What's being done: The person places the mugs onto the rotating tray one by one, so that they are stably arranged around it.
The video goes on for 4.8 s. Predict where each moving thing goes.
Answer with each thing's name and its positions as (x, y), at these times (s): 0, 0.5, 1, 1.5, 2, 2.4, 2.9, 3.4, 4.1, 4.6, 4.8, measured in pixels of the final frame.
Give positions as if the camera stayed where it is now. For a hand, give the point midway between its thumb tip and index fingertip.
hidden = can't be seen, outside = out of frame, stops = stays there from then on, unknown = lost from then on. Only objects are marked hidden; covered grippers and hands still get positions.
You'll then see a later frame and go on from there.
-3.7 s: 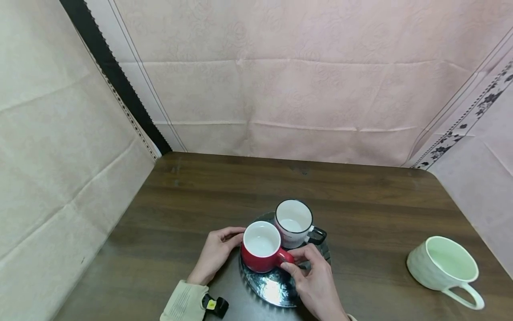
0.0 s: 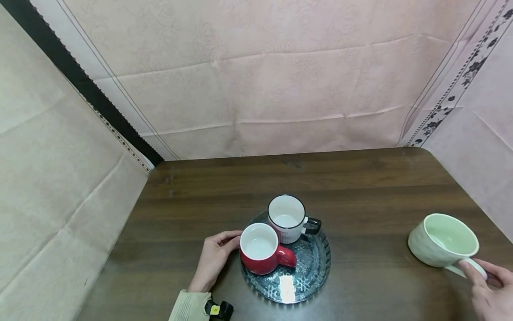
large pale green mug: (444, 241) (443, 240) (443, 240) (436, 238) (434, 238) (427, 237) (417, 236) (410, 236) (396, 235) (382, 234) (378, 235)
right hand: (469, 259) (473, 259) (473, 257) (470, 255) (467, 252) (461, 250) (447, 244) (441, 245) (427, 245) (412, 243) (408, 243)

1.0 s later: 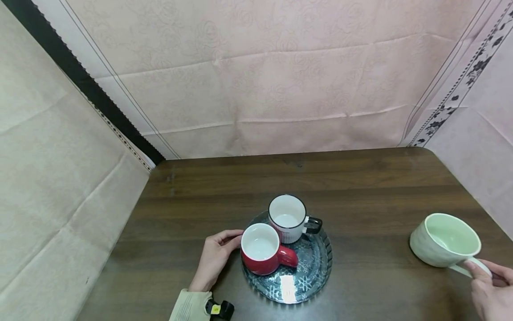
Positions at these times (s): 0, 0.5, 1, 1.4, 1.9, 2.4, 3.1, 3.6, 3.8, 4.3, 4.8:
large pale green mug: (446, 241) (439, 239) (436, 239) (430, 238) (419, 237) (413, 237) (399, 236) (384, 235) (380, 236) (375, 238) (370, 238)
right hand: (476, 259) (473, 256) (470, 253) (464, 251) (449, 245) (443, 246) (429, 246) (414, 244) (410, 243) (404, 244) (398, 243)

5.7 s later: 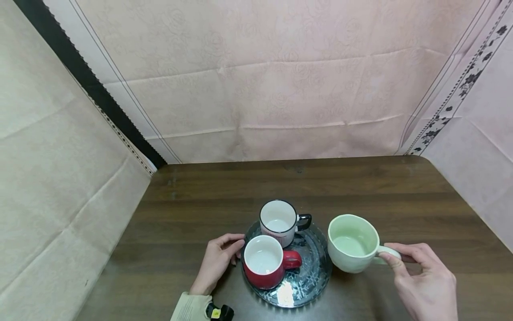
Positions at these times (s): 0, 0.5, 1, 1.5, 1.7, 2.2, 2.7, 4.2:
large pale green mug: (353, 243) (347, 244) (337, 243) (325, 242) (321, 242) (319, 239) (317, 237) (310, 242)
right hand: (381, 248) (374, 249) (364, 248) (351, 247) (347, 247) (344, 244) (342, 243) (333, 248)

